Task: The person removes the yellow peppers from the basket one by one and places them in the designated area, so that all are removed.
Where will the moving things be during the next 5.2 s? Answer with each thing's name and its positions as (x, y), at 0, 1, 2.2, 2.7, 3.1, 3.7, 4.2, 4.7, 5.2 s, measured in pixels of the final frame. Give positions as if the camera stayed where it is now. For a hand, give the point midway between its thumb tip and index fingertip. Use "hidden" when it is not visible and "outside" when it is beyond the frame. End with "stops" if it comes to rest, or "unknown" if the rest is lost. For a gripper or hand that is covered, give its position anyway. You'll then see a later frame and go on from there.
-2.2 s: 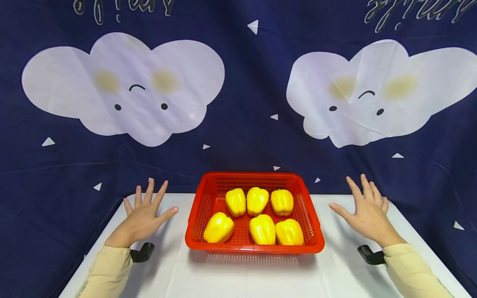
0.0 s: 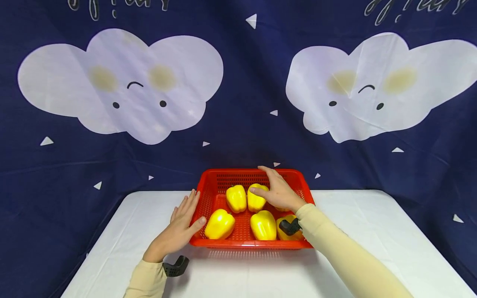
yellow bell pepper: (236, 199) (236, 199) (237, 198) (236, 198) (236, 198) (236, 195) (235, 191) (240, 188) (249, 187)
left hand: (203, 205) (206, 215) unknown
right hand: (255, 178) (241, 189) (239, 196) (238, 197) (238, 197) (238, 193) (238, 190) (242, 187) (251, 186)

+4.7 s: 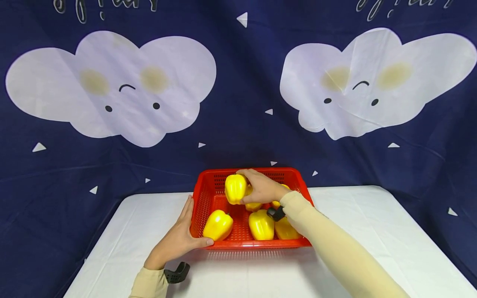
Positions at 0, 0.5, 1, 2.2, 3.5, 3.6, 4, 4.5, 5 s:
yellow bell pepper: (236, 189) (245, 187) (256, 185) (288, 183) (311, 181) (313, 181) (318, 181) (320, 184) (320, 189)
right hand: (239, 187) (248, 186) (260, 184) (293, 184) (319, 180) (320, 180) (325, 181) (328, 184) (326, 189)

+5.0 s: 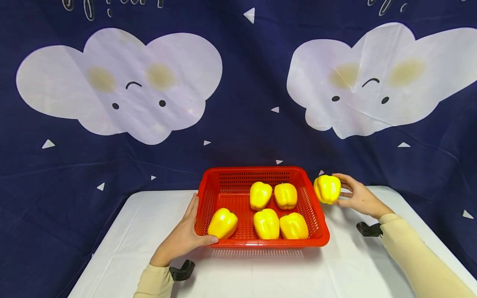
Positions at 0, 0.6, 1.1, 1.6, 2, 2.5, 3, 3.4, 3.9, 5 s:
right hand: (333, 189) (333, 194) (333, 195) (333, 195) (334, 195) (335, 185) (322, 176) (309, 172) (291, 171) (261, 183)

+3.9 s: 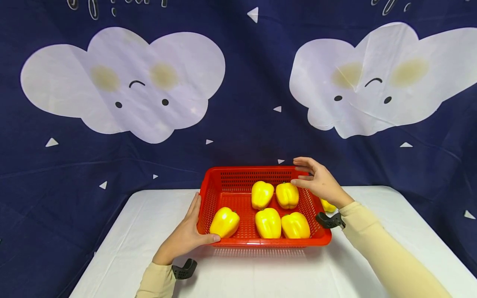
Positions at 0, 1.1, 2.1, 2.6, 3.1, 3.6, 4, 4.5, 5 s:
yellow bell pepper: (262, 195) (262, 195) (261, 195) (261, 194) (260, 194) (259, 193) (259, 189) (260, 186) (267, 184)
right hand: (293, 171) (263, 182) (260, 193) (260, 194) (260, 194) (259, 191) (259, 189) (260, 186) (266, 183)

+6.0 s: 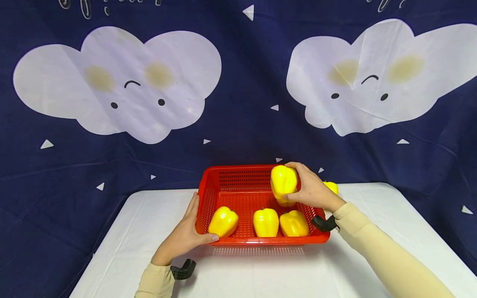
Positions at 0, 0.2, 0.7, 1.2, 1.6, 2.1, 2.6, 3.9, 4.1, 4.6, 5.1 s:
yellow bell pepper: (283, 180) (288, 180) (299, 179) (311, 179) (320, 179) (331, 181) (340, 185) (354, 190) (355, 191) (356, 194) (355, 197)
right hand: (285, 182) (289, 182) (301, 180) (313, 180) (322, 180) (333, 181) (343, 185) (358, 191) (358, 191) (359, 194) (358, 197)

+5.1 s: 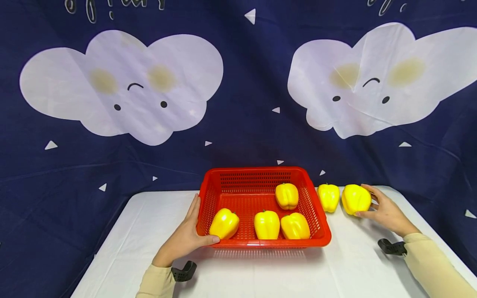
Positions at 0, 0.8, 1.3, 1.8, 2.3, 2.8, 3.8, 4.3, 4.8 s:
right hand: (360, 200) (359, 202) (359, 201) (361, 193) (354, 182) (338, 177) (307, 176) (293, 180) (285, 186)

